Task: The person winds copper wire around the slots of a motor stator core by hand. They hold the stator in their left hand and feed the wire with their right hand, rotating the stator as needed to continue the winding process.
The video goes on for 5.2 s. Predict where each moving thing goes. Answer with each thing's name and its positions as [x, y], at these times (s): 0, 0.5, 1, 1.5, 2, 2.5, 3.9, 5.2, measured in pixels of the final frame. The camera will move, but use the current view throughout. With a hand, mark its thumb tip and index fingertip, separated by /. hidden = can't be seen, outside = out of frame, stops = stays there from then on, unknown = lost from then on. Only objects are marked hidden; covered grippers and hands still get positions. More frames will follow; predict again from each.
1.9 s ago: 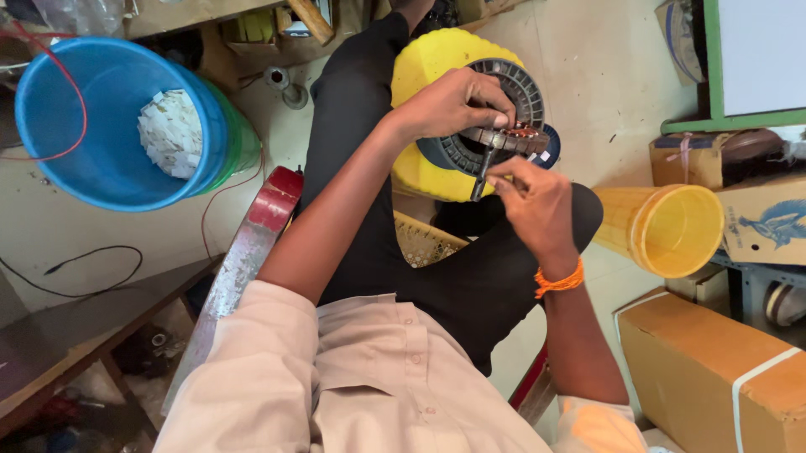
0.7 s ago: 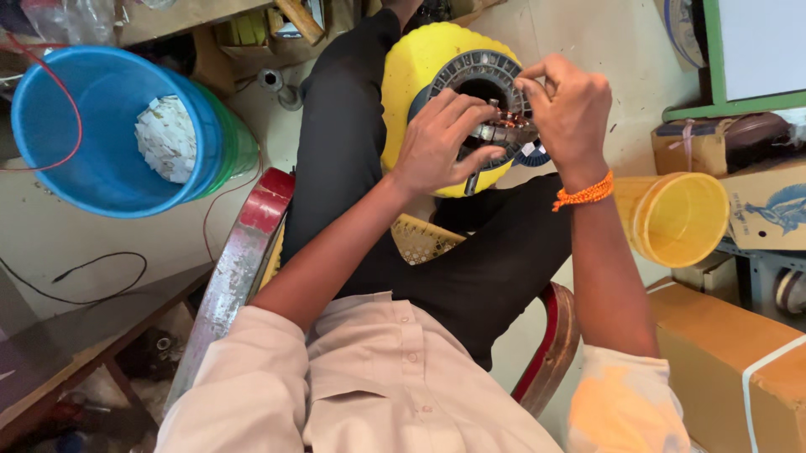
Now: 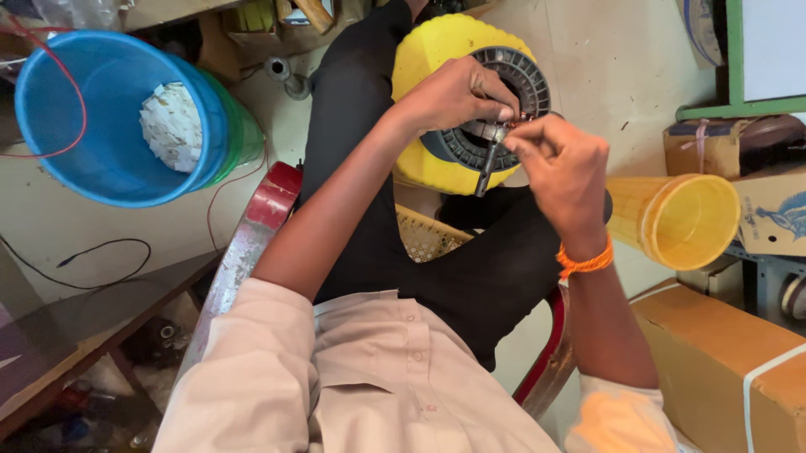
motor stator with shaft and copper wire windings: [499, 131] [504, 132] [510, 137] [508, 139] [486, 132] [473, 136] [490, 139] [483, 139]
left hand: [504, 116]/[512, 108] [509, 118]/[519, 106] [509, 151]/[519, 115] [505, 152]/[511, 121] [508, 110]/[510, 95] [475, 120]/[481, 114] [485, 148]/[492, 123] [485, 121]/[495, 116]
right hand: [513, 138]/[520, 136] [505, 161]/[511, 161] [541, 182]/[540, 178] [555, 114]/[563, 118] [514, 70]/[520, 70] [499, 141]/[504, 133] [529, 152]/[535, 147] [494, 160]/[500, 158]

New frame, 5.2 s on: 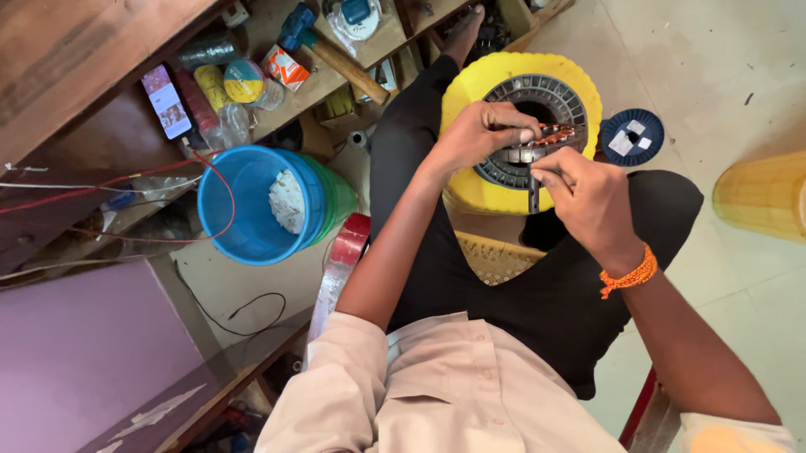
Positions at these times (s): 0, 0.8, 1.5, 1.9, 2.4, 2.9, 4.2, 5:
motor stator with shaft and copper wire windings: [531, 152] [531, 153] [543, 152] [543, 149] [542, 150] [546, 150] [550, 149] [552, 147]
left hand: [529, 135]/[539, 128] [535, 178]/[536, 136] [541, 164]/[535, 134] [557, 131]/[543, 113] [543, 133]/[551, 124] [546, 136]/[555, 122] [549, 161]/[540, 132] [554, 161]/[541, 130]
right hand: [536, 170]/[542, 167] [555, 203]/[548, 201] [579, 124]/[591, 123] [568, 84]/[578, 83] [561, 142]/[564, 137] [550, 160]/[555, 158] [640, 161]/[650, 160] [586, 87]/[603, 93]

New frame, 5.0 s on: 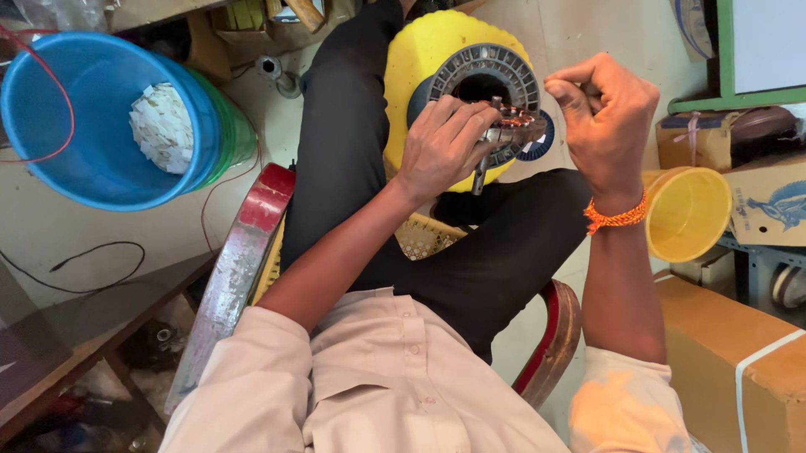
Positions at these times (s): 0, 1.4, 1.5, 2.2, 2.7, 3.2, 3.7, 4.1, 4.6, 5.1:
left hand: [495, 147]/[494, 113] [494, 143]/[493, 112] [493, 143]/[492, 112] [495, 141]/[495, 110] [496, 143]/[496, 113] [515, 98]/[519, 92] [493, 115]/[506, 104] [490, 118]/[502, 108] [500, 150]/[505, 114] [495, 146]/[496, 116]
right hand: [549, 79]/[561, 89] [576, 86]/[590, 98] [582, 71]/[594, 87] [574, 112]/[588, 117] [571, 20]/[581, 24] [524, 15]/[537, 20] [514, 144]/[518, 139] [491, 162]/[495, 159] [536, 179]/[540, 175] [535, 116]/[541, 113]

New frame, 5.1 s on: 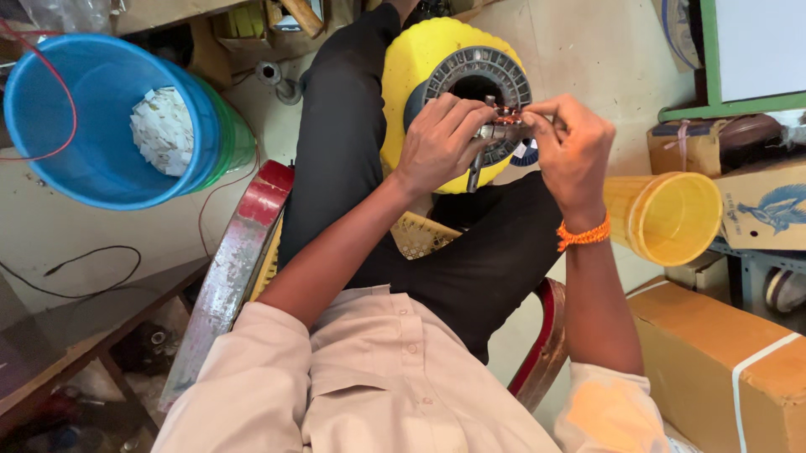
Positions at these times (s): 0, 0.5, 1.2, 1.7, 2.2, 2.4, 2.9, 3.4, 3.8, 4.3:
left hand: [489, 143]/[490, 111] [490, 143]/[490, 114] [499, 105]/[504, 97] [488, 114]/[497, 105] [492, 148]/[500, 107] [486, 142]/[493, 109] [488, 145]/[490, 116] [503, 107]/[489, 71] [489, 111]/[498, 101] [499, 127]/[501, 103]
right hand: [527, 111]/[533, 109] [529, 90]/[535, 89] [515, 87]/[517, 84] [492, 155]/[496, 148] [490, 184]/[494, 180] [531, 170]/[538, 170] [542, 103]/[549, 103] [513, 66]/[522, 61] [513, 110]/[516, 107] [475, 176]/[477, 172]

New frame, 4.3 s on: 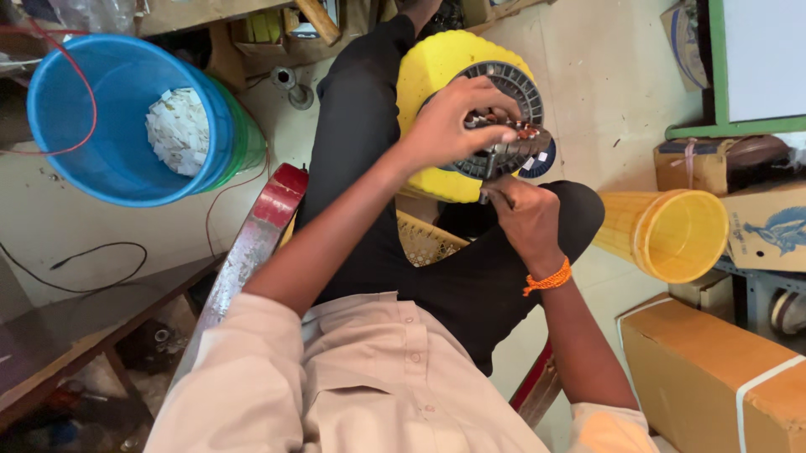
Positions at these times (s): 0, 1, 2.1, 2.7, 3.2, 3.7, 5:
left hand: [512, 141]/[515, 117] [512, 161]/[525, 129] [517, 125]/[524, 117] [520, 118]/[522, 108] [503, 161]/[513, 133] stops
right hand: [485, 188]/[488, 184] [549, 186]/[551, 185] [535, 117]/[537, 115] [490, 193]/[492, 189] [553, 178]/[562, 178] [551, 95]/[562, 95] [490, 192]/[491, 187]

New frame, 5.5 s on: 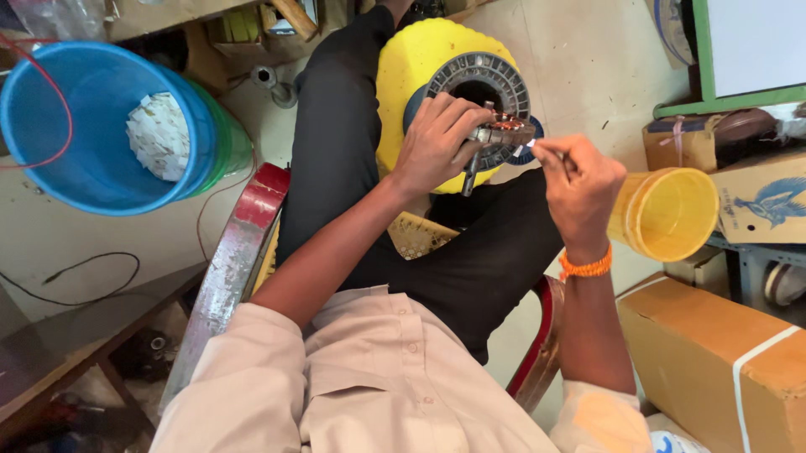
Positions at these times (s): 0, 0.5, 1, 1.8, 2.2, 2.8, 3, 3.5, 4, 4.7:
left hand: [481, 146]/[487, 117] [486, 143]/[489, 113] [485, 142]/[490, 113] [485, 142]/[488, 115] [486, 142]/[489, 115] [486, 143]/[488, 115] [487, 143]/[490, 115] [504, 106]/[487, 81] [490, 111]/[500, 100] [488, 154]/[504, 109]
right hand: [538, 146]/[546, 146] [527, 120]/[537, 120] [534, 110]/[540, 113] [533, 63]/[545, 66] [530, 82]/[539, 85] [536, 68]/[546, 71] [539, 63]/[550, 66] [512, 42]/[520, 40] [509, 124]/[516, 127] [491, 188]/[493, 185]

